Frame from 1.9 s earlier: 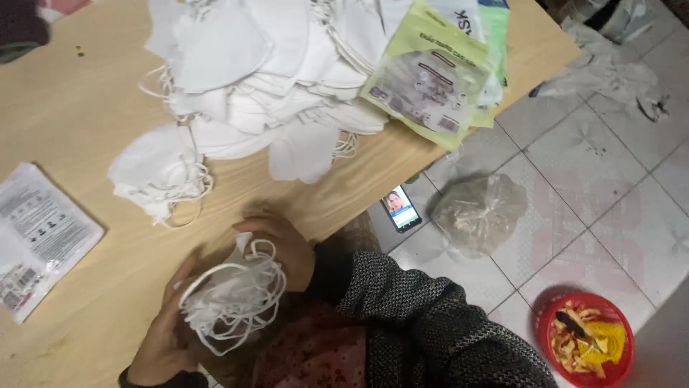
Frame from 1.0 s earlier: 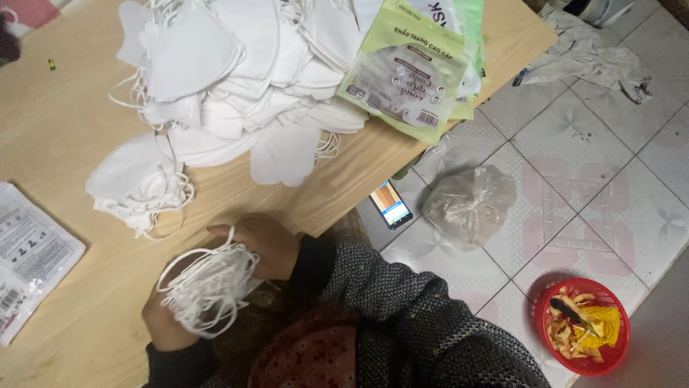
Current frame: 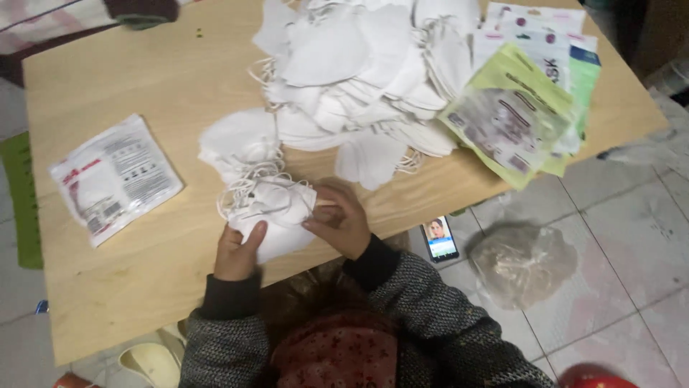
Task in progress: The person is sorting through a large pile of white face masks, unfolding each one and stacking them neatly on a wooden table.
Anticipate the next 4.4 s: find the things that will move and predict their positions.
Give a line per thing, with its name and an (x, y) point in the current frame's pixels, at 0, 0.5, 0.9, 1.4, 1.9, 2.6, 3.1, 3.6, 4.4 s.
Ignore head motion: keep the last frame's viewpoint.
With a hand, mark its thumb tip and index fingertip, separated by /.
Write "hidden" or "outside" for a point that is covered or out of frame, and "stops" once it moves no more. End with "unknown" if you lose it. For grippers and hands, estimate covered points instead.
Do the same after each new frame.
bundle of white face masks: (273, 213) (273, 219) (268, 219) (289, 225) (289, 221) (287, 232) (287, 219) (263, 215) (274, 222)
left hand: (263, 221)/(253, 212) (251, 231)/(244, 212) (266, 238)/(244, 208) (303, 245)/(259, 198) (286, 242)/(270, 212) (295, 212)/(259, 199) (299, 214)/(268, 197) (292, 215)/(270, 197) (253, 213)/(263, 204)
right hand: (301, 224)/(313, 184) (303, 219)/(305, 208) (294, 204)/(294, 189) (275, 220)/(279, 167) (296, 234)/(305, 180) (295, 233)/(306, 175) (291, 234)/(302, 172) (302, 231)/(319, 173) (307, 220)/(299, 204)

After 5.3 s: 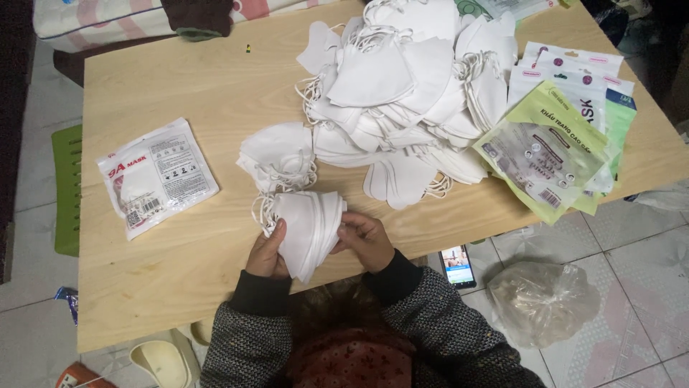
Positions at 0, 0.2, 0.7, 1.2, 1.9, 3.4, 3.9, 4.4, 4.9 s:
right hand: (340, 230)/(332, 216) (338, 232)/(339, 201) (343, 227)/(332, 214) (340, 232)/(334, 213) (341, 229)/(335, 210) (332, 243)/(332, 212) (343, 230)/(335, 214) (345, 227)/(342, 199) (337, 233)/(336, 203)

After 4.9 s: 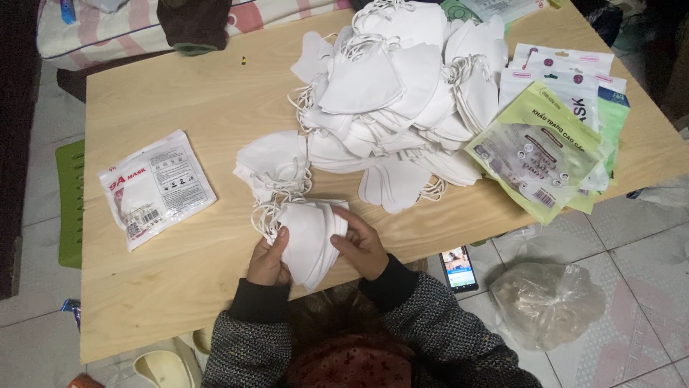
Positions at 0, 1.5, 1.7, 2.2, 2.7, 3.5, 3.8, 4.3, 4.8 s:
bundle of white face masks: (309, 238) (353, 206) (354, 206) (357, 206) (358, 214) (344, 203) (350, 223) (343, 211) (338, 240)
light green mask pouch: (535, 153) (535, 153) (535, 153) (535, 153) (535, 153) (528, 167) (288, 224) (238, 266) (236, 261)
left hand: (285, 225)/(296, 223) (352, 253)/(322, 219) (343, 244)/(342, 236) (347, 228)/(348, 218) (393, 174)/(386, 147) (469, 169)/(482, 149) (230, 241)/(221, 236) (162, 277)/(169, 259) (275, 264)/(270, 250)
right hand: (335, 237)/(333, 207) (365, 210)/(374, 187) (367, 213)/(371, 190) (368, 215)/(377, 191) (362, 217)/(372, 190) (371, 204)/(381, 191) (360, 212)/(366, 187) (354, 213)/(366, 190) (367, 235)/(361, 225)

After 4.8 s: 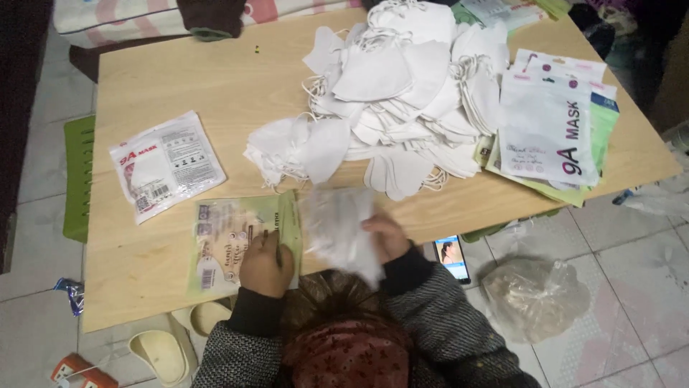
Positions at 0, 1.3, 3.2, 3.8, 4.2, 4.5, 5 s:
bundle of white face masks: (342, 228) (281, 245) hidden hidden hidden hidden hidden
light green mask pouch: (243, 242) (305, 245) hidden (159, 171) (164, 158) (227, 167) (227, 167)
white folded face mask: (326, 149) (326, 149) (326, 149) (326, 149) (326, 149) (326, 149) (316, 205)
left hand: (282, 246)/(277, 233) (312, 260)/(316, 247) unknown
right hand: (371, 225)/(365, 215) (308, 252)/(306, 253) (321, 231)/(319, 224) (315, 239)/(311, 234) (316, 238)/(313, 236) (320, 237)/(316, 229) (365, 206)/(369, 190)

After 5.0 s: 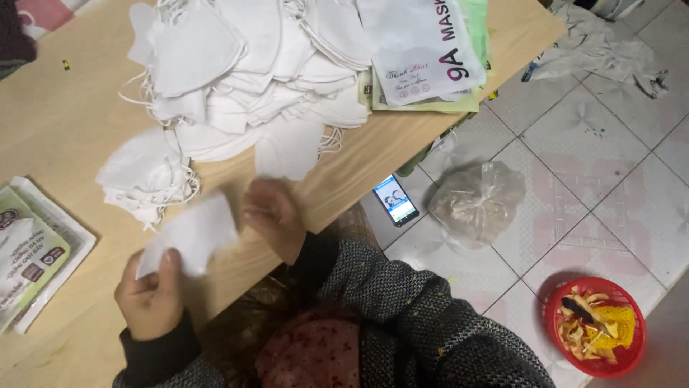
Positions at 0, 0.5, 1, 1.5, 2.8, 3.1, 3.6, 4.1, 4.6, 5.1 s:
white folded face mask: (192, 235) (230, 248) (233, 247) (231, 244) (230, 247) (230, 246) (259, 254) (257, 251) hidden hidden
white folded face mask: (140, 167) (140, 167) (140, 167) (151, 164) (85, 190) (103, 200) (200, 250) (191, 250) (127, 259) (226, 247)
left hand: (171, 251)/(169, 249) (150, 234)/(147, 229) (117, 171)/(76, 169) (111, 184)/(101, 175) (44, 207)/(34, 212) (42, 215)/(26, 211) (162, 233)/(163, 233) (153, 236)/(160, 233) (67, 271)/(79, 276) (180, 234)/(181, 235)
right hand: (244, 214)/(245, 192) (243, 225)/(238, 220) (243, 226)/(240, 215) (243, 223)/(237, 213) (242, 225)/(234, 217) (241, 224)/(234, 216) (250, 209)/(240, 220) (237, 237)/(234, 219) (246, 222)/(233, 207) (245, 213)/(248, 219)

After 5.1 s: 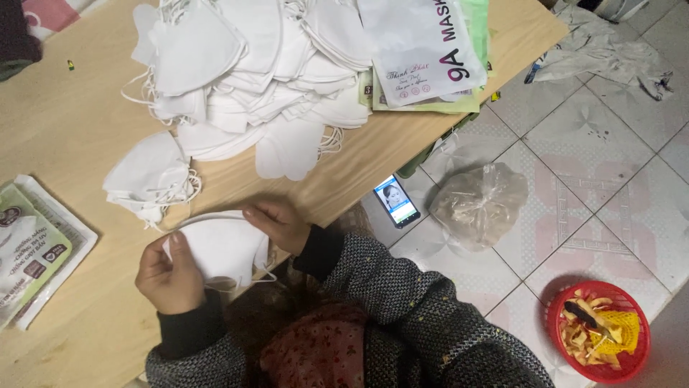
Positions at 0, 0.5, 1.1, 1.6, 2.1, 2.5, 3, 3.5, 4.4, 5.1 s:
white folded face mask: (145, 170) (145, 170) (137, 165) (195, 250) (222, 247) (219, 246) (217, 247) (231, 246) hidden hidden
white folded face mask: hidden hidden hidden (143, 173) (143, 173) (143, 173) (144, 176) (147, 263) (217, 242) (223, 241)
white folded face mask: hidden hidden hidden hidden hidden hidden hidden (141, 171) (141, 171) (78, 186)
left hand: (175, 235)/(177, 236) (94, 210)/(83, 210) (83, 187)/(89, 189) (130, 241)/(132, 241) (168, 229)/(158, 228) (124, 179)/(86, 180) (91, 190)/(93, 181) (72, 259)/(70, 255) (129, 180)/(96, 182) (69, 211)/(29, 214)
right hand: (240, 214)/(243, 220) (232, 230)/(229, 210) (234, 228)/(222, 212) (243, 208)/(231, 210) (224, 229)/(220, 211) (224, 226)/(220, 206) (233, 230)/(217, 210) (236, 219)/(222, 208) (220, 231)/(218, 198) (234, 225)/(221, 193)

